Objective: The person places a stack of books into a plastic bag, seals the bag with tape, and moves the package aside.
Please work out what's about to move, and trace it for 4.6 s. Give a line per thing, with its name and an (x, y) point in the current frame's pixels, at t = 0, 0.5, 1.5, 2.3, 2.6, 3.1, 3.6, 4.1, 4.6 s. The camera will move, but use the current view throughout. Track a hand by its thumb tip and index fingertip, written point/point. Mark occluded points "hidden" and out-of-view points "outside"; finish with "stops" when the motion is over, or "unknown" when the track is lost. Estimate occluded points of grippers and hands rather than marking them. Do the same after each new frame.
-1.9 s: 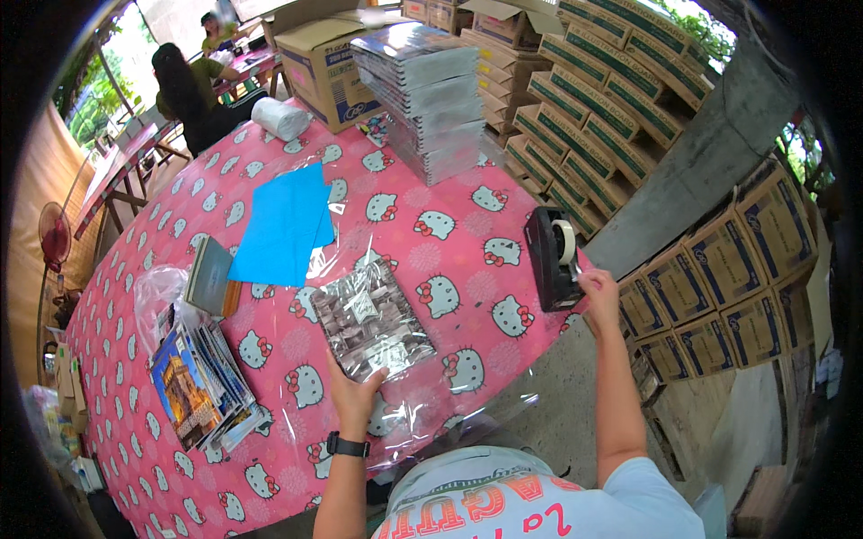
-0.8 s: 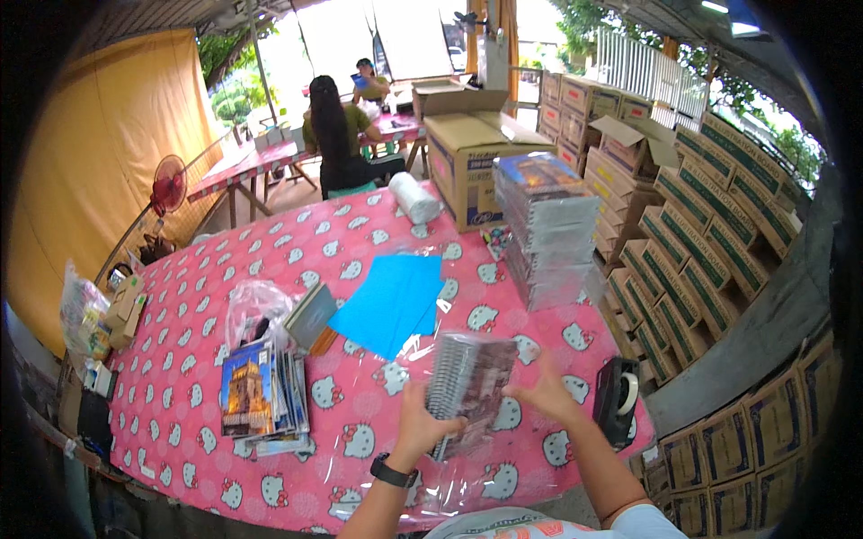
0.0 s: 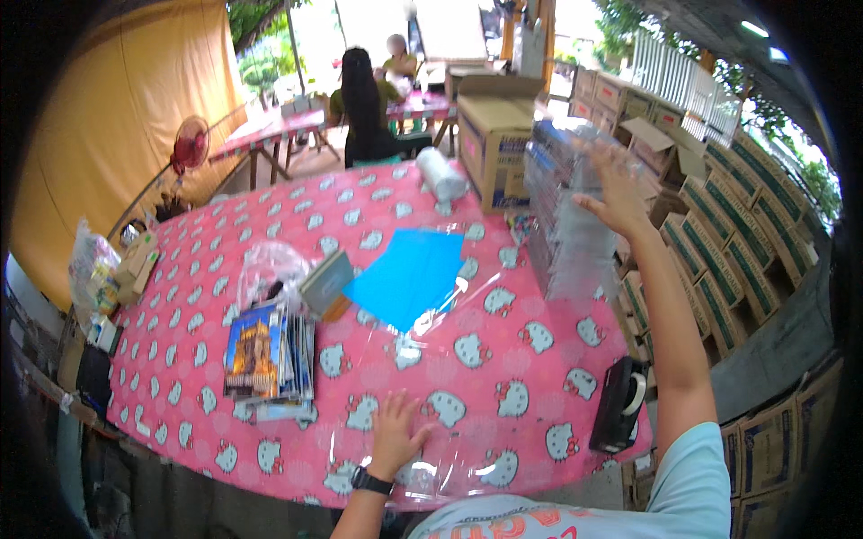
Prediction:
plastic-wrapped bundle of notebooks: (573, 151) (595, 156) stops
stack of spiral notebooks: (256, 352) (256, 352) (260, 356) (264, 407) (391, 402) (449, 440) (445, 425) (442, 409) (445, 431)
left hand: (433, 426)/(419, 396) (420, 426)/(403, 395) (246, 360)/(253, 367) (272, 438)/(261, 416) (387, 446)/(366, 401) (436, 465)/(413, 422) (403, 452)/(387, 432) (476, 476)/(474, 469) (423, 455)/(383, 409)
right hand: (585, 196)/(595, 156) (488, 417)/(486, 383) (277, 371)/(306, 357) (303, 421)/(314, 365) (436, 437)/(446, 379) (475, 461)/(483, 416) (474, 456)/(483, 409) (498, 430)/(481, 388) (475, 453)/(482, 408)

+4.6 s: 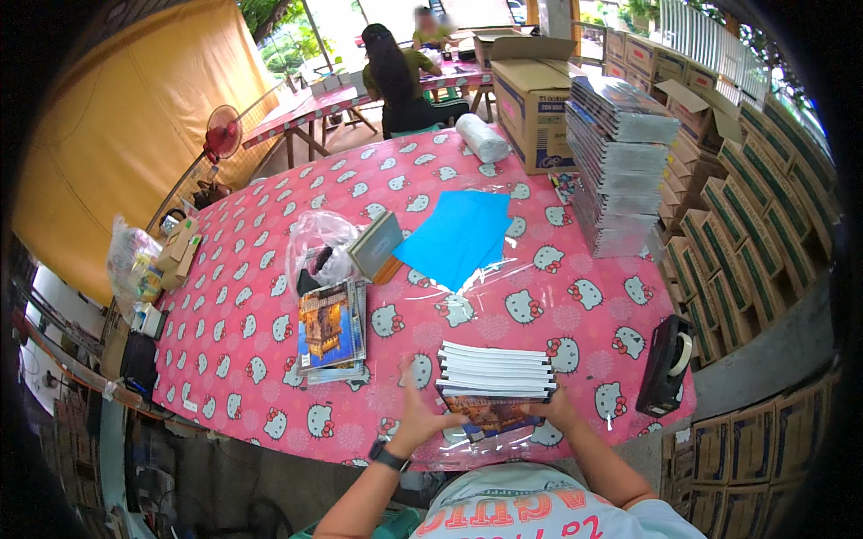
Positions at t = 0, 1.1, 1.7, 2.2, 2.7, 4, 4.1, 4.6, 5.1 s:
stack of spiral notebooks: (495, 384) (506, 361) (483, 365) (482, 365) (479, 360) (474, 349) (477, 346) (487, 348) (486, 349)
clear plastic wrapping sheet: (485, 442) (485, 442) (485, 442) (531, 389) (483, 394) (476, 415) (476, 415) (476, 413) (468, 406)
left hand: (472, 413)/(431, 367) (462, 403)/(457, 345) (468, 368)/(463, 353) (462, 358)/(456, 361) (475, 379)/(430, 351) (450, 377)/(431, 352) (450, 369)/(434, 352) (471, 365)/(452, 356) (420, 375)/(402, 371)
right hand: (522, 411)/(529, 365) (540, 391)/(537, 345) (558, 366)/(568, 345) (582, 383)/(582, 372) (474, 439)/(471, 412) (500, 364)/(512, 335) (499, 359)/(512, 333) (508, 360)/(525, 327) (496, 362)/(502, 327)

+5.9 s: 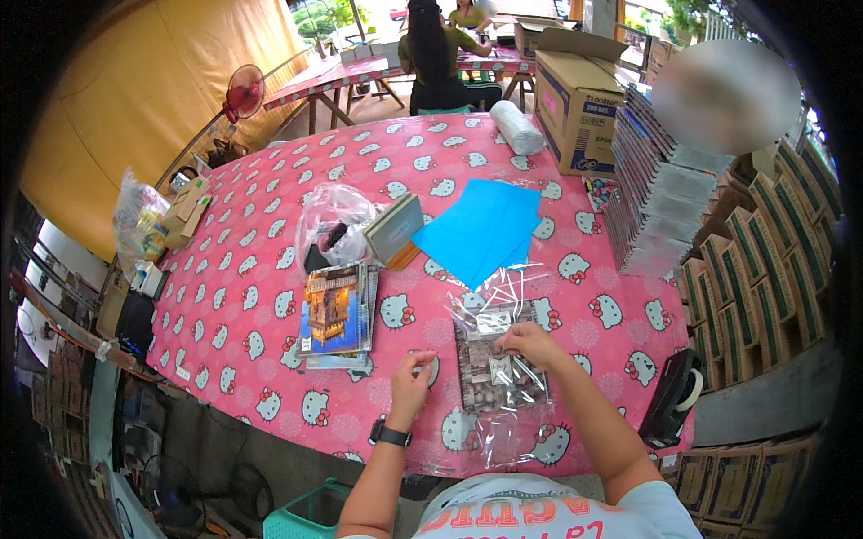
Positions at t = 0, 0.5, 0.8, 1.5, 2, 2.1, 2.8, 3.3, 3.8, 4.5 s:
stack of spiral notebooks: (502, 358) (502, 358) (502, 358) (501, 356) (504, 355) (497, 355) (500, 358) (503, 356) (505, 343) (532, 355)
clear plastic wrapping sheet: (499, 371) (501, 356) (504, 363) (499, 374) (509, 378) (504, 382) (503, 387) (504, 384) (508, 349) (536, 356)
left hand: (438, 368)/(436, 353) (456, 290)/(461, 292) (450, 328)/(453, 319) (488, 381)/(488, 344) (498, 371)/(503, 336) (495, 371)/(500, 336) (501, 370)/(503, 333) (484, 366)/(465, 330) (476, 357)/(454, 314) (497, 374)/(497, 327)
right hand: (497, 344)/(502, 350) (504, 345)/(503, 351) (511, 349)/(504, 352) (497, 392)/(495, 333) (579, 445)/(581, 436) (651, 429)/(663, 417) (577, 423)/(580, 415) (548, 378)/(565, 355) (533, 362)/(541, 308) (561, 355)/(556, 299)

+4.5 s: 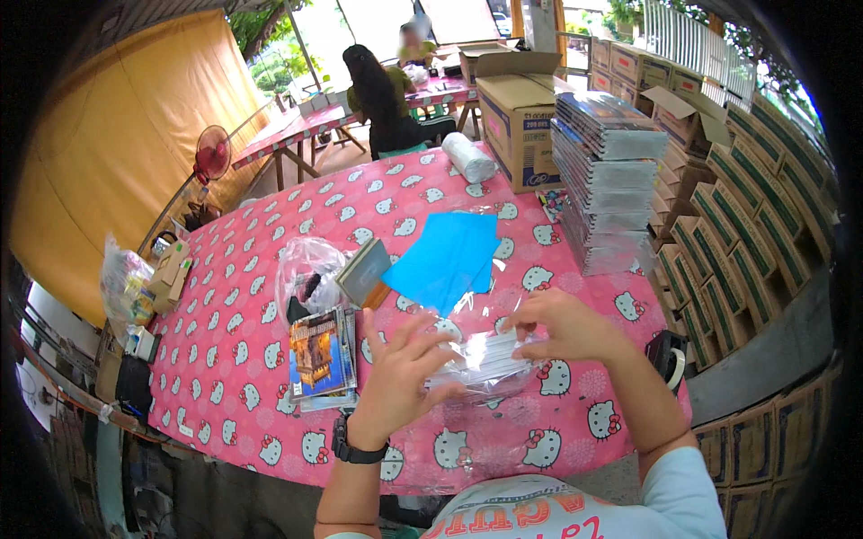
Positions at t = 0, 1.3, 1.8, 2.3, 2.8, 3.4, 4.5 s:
left hand: (461, 388)/(451, 346) (441, 359)/(449, 346) (453, 294)/(475, 274) (465, 361)/(462, 347) (443, 403)/(443, 393) (428, 414)/(423, 360) (459, 383)/(452, 375)
right hand: (520, 361)/(506, 312) (512, 405)/(497, 369) (586, 347)/(581, 331) (549, 369)/(543, 335) (518, 399)/(499, 368) (525, 390)/(509, 342) (512, 350)/(509, 341)

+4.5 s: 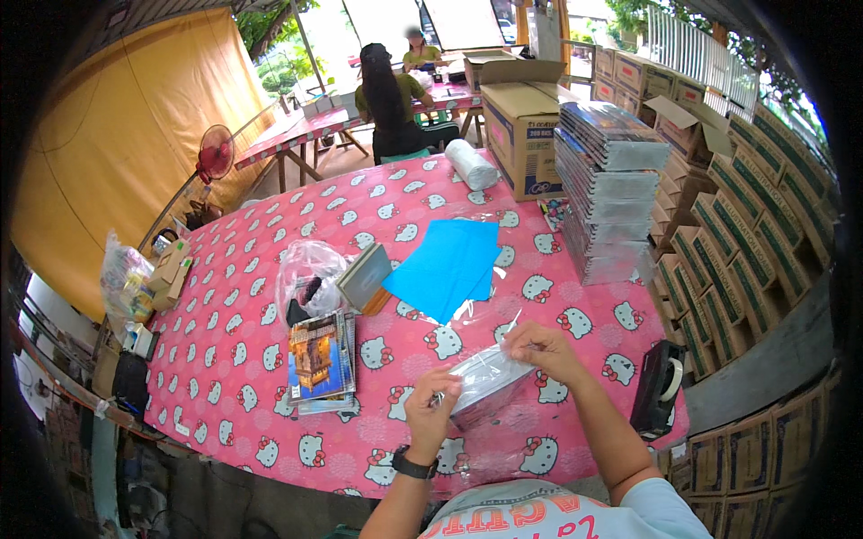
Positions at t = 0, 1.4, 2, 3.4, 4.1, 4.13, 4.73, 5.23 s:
stack of spiral notebooks: (488, 379) (464, 393) (474, 387) stops
clear plastic wrapping sheet: (487, 372) (464, 393) (474, 387) (479, 394) (478, 397) (479, 399) (477, 388) (478, 378)
left hand: (459, 388)/(452, 380) (417, 386)/(403, 362) (471, 419)/(423, 377) (465, 334)/(460, 320) (456, 439)/(446, 400) (457, 440)/(446, 396) (464, 429)/(430, 370) (448, 380)/(445, 377)
right hand: (513, 357)/(509, 348) (530, 370)/(530, 346) (518, 391)/(514, 355) (565, 375)/(555, 355) (531, 417)/(494, 392) (532, 418)/(495, 393) (518, 405)/(508, 353) (502, 362)/(498, 354)

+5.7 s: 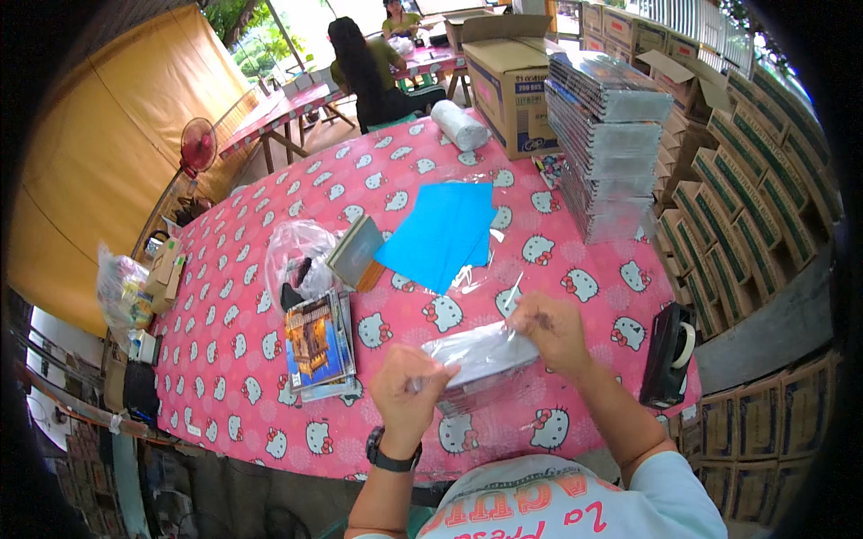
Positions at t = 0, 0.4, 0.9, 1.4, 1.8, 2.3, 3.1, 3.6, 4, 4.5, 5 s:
stack of spiral notebooks: (480, 362) (489, 371) (497, 373) (502, 377) (488, 367) (492, 367) (499, 366) (491, 378) (491, 366) (492, 375) (487, 377)
clear plastic wrapping sheet: (480, 354) (489, 371) (498, 370) (502, 380) (491, 382) (496, 384) (501, 382) (498, 394) (496, 383) (492, 378) (488, 380)
left hand: (453, 372)/(436, 375) (473, 415)/(420, 343) (465, 364)/(468, 337) (496, 333)/(484, 314) (461, 431)/(453, 390) (466, 439)/(477, 377) (470, 437)/(489, 370) (480, 436)/(502, 370) (483, 433)/(501, 370) (482, 393)/(480, 378) (477, 409)/(464, 383)
right hand: (513, 326)/(514, 326) (533, 397)/(533, 303) (535, 373)/(526, 340) (574, 377)/(561, 349) (549, 394)/(512, 368) (544, 405)/(496, 378) (675, 393)/(672, 398) (492, 366)/(507, 362) (517, 358)/(532, 329) (531, 388)/(527, 360) (526, 379)/(526, 367)

